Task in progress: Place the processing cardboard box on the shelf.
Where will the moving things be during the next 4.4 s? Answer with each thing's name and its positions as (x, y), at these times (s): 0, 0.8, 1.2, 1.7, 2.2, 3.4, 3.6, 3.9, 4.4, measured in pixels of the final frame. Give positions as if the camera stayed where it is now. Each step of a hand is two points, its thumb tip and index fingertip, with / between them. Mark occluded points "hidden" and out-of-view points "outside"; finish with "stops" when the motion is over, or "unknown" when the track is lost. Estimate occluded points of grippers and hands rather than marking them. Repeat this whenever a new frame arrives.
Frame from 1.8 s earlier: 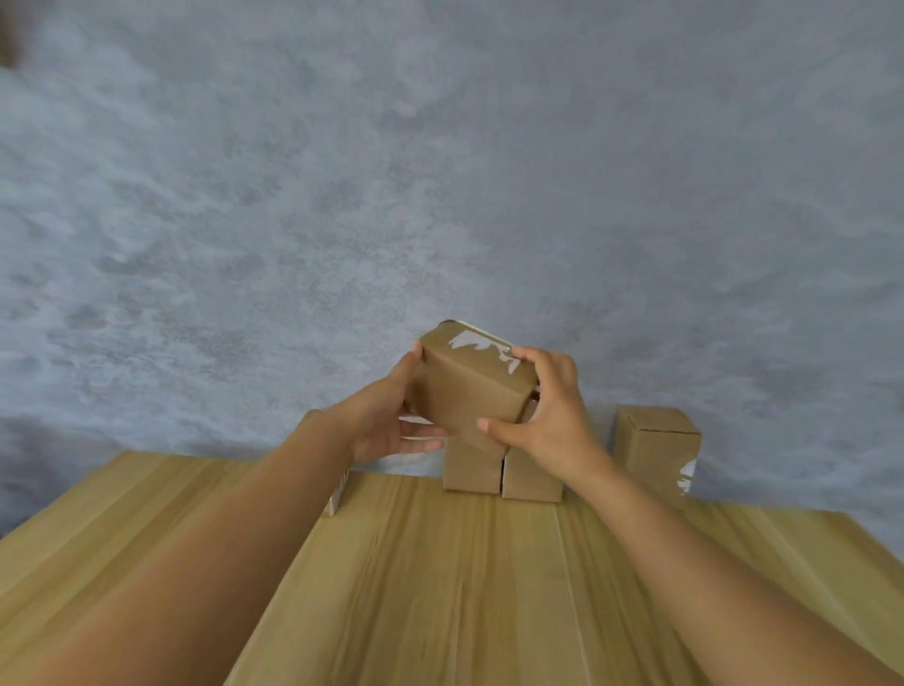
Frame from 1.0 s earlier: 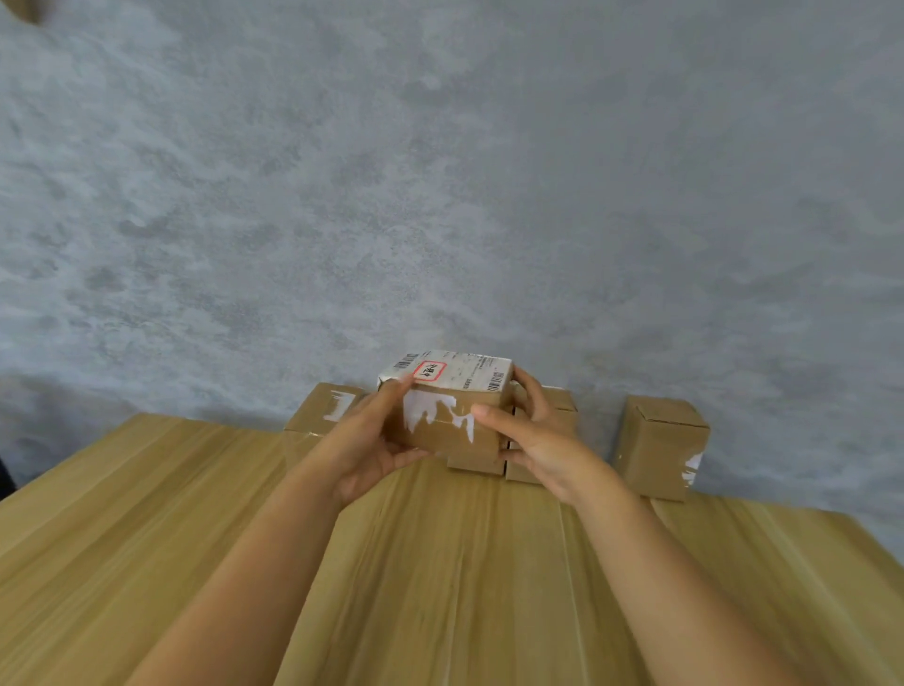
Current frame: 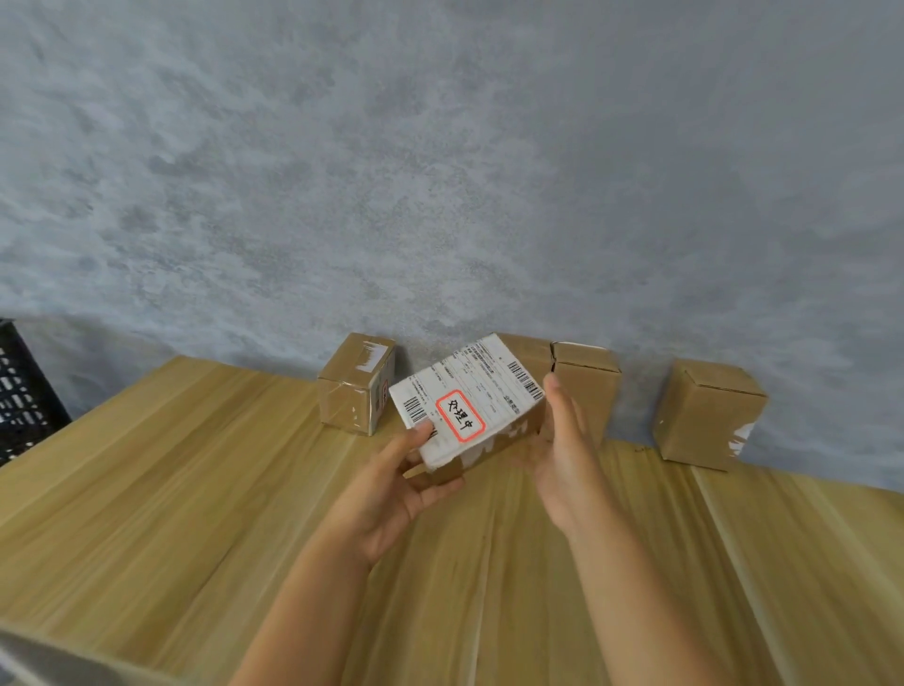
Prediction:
small cardboard box with 处理中 (processing) label: (469, 406) (511, 364) (542, 382) (752, 606) hidden hidden hidden hidden hidden
left hand: (439, 433)/(451, 424) (450, 427)/(425, 384) (462, 384)/(457, 359) (609, 513)/(614, 474) unknown
right hand: (534, 375)/(532, 381) (547, 333)/(550, 336) (597, 342)/(564, 350) (891, 623)/(804, 576) unknown

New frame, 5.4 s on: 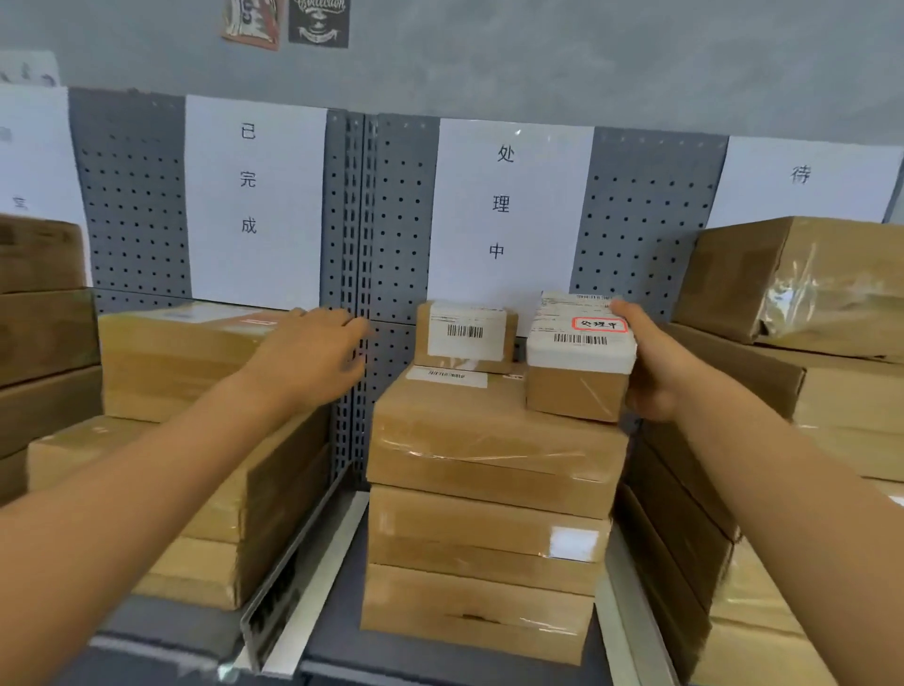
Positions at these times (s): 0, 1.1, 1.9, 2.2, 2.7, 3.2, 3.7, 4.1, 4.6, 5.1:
small cardboard box with 处理中 (processing) label: (579, 356) (555, 354) (555, 354) hidden hidden hidden hidden hidden hidden hidden
left hand: (367, 348)/(371, 327) (382, 324)/(381, 302) (24, 435)/(21, 399) outside unknown
right hand: (608, 303)/(580, 328) (564, 277)/(566, 278) (176, 437)/(173, 378) outside unknown

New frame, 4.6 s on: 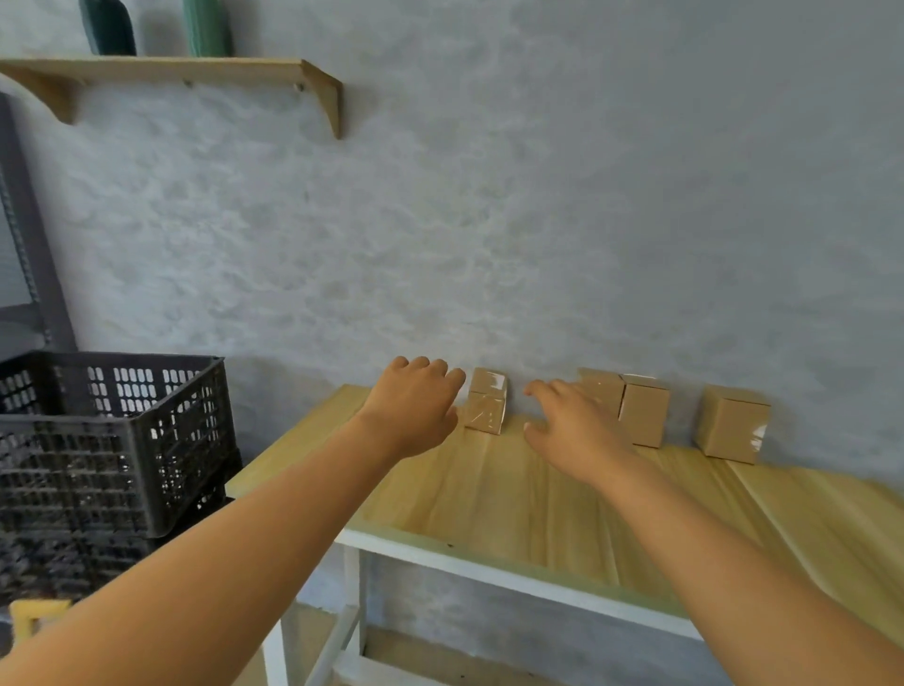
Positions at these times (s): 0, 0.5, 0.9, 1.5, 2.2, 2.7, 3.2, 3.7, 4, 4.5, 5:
small taped cardboard box with 处理中 (processing) label: (486, 400) (486, 400) (485, 398) (466, 392) (440, 319) (430, 365) (444, 386) (488, 370) (526, 382) (760, 594) hidden
left hand: (456, 398)/(455, 378) (411, 365)/(413, 355) (409, 373)/(411, 367) (417, 369)/(418, 365) (440, 310)/(435, 324) (416, 353)/(428, 361) (427, 362)/(439, 372) (443, 369)/(450, 358) (486, 374)/(497, 364) (658, 510)/(690, 491) unknown
right hand: (528, 420)/(524, 383) (480, 387)/(493, 370) (488, 383)/(513, 389) (456, 386)/(482, 400) (428, 341)/(466, 306) (437, 364)/(443, 365) (445, 385)/(453, 381) (488, 372)/(512, 368) (525, 383)/(558, 389) (759, 625)/(894, 660) unknown

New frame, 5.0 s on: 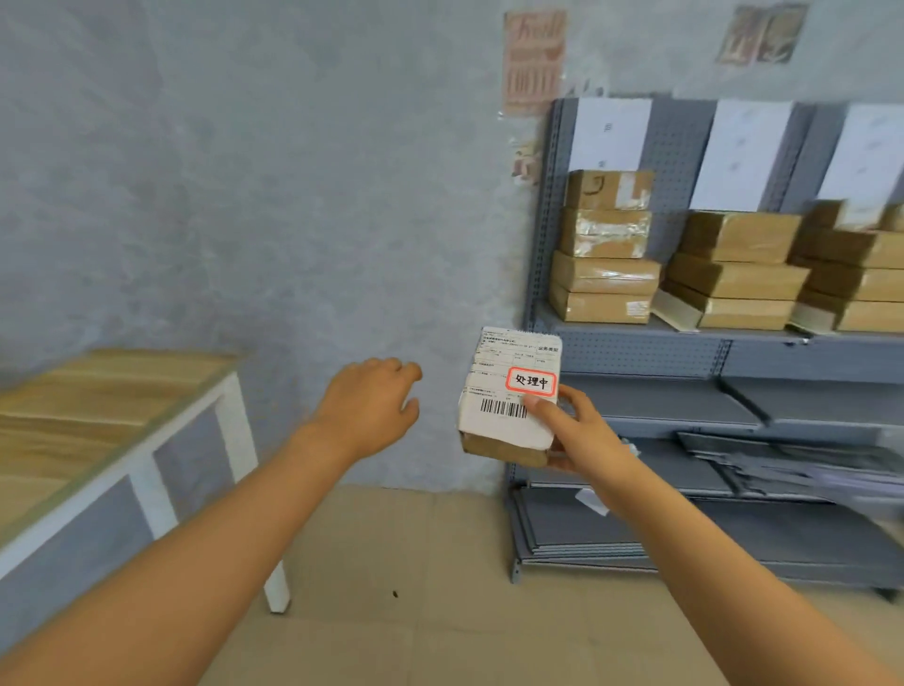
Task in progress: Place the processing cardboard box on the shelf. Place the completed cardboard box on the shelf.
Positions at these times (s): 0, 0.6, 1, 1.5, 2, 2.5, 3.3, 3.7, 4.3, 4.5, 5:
small taped cardboard box with 处理中 (processing) label: (510, 395) (754, 340) (871, 319) outside outside outside (891, 217) outside hidden hidden hidden
left hand: (416, 389)/(416, 365) (676, 323)/(668, 314) (796, 298)/(793, 289) (854, 271)/(846, 266) (855, 240)/(848, 234) (849, 231)/(840, 224) (835, 223)/(825, 216) (851, 212)/(838, 207) (791, 271)/(773, 263) (760, 290)/(741, 283) (653, 335)/(632, 328)
right hand: (525, 399)/(542, 384) (775, 340)/(784, 337) (894, 317)/(902, 317) outside outside outside outside/(893, 202) (880, 204)/(867, 193) (802, 270)/(784, 255) (765, 284)/(745, 273) (647, 320)/(624, 306)

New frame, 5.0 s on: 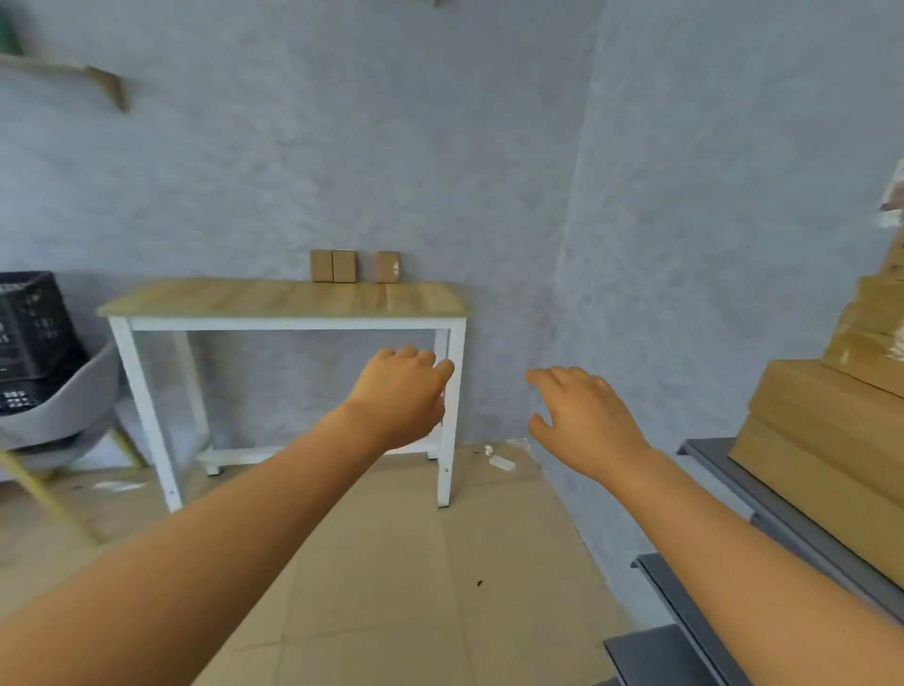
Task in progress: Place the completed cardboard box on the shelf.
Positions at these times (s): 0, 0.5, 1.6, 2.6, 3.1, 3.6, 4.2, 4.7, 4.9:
small cardboard box with 已完成 (completed) label: (345, 266) (345, 266) (345, 266) (345, 266) (348, 268) (348, 267) (347, 276) (345, 237) (345, 240)
left hand: (439, 386)/(440, 367) (367, 324)/(365, 314) (315, 263)/(312, 259) (308, 268)/(308, 265) (308, 268)/(307, 266) (309, 266)/(307, 264) (310, 263)/(310, 260) (331, 224)/(339, 237) (339, 232)/(342, 238)
right hand: (535, 408)/(527, 371) (432, 326)/(428, 308) (352, 270)/(350, 261) (341, 255)/(346, 251) (343, 251)/(357, 254) (344, 253)/(353, 259) (347, 261)/(350, 271) (348, 237)/(350, 237) (348, 243)/(352, 237)

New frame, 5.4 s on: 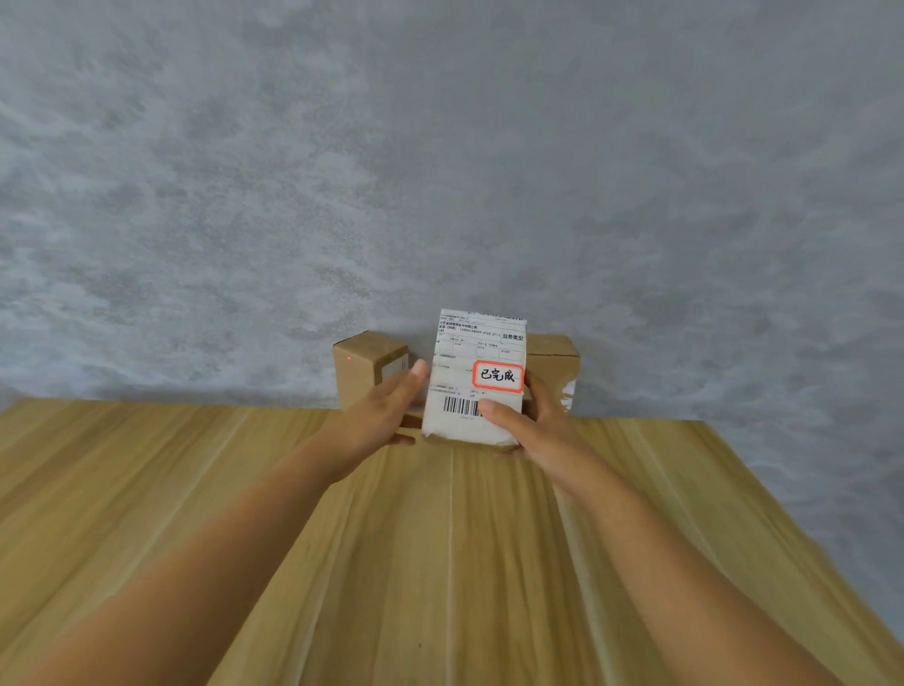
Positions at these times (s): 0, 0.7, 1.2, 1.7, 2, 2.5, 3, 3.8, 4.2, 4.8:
small cardboard box with 已完成 (completed) label: (476, 378) (807, 644) hidden hidden hidden hidden hidden hidden hidden hidden
left hand: (429, 363)/(448, 375) (617, 510)/(625, 465) unknown
right hand: (474, 409)/(496, 366) outside unknown

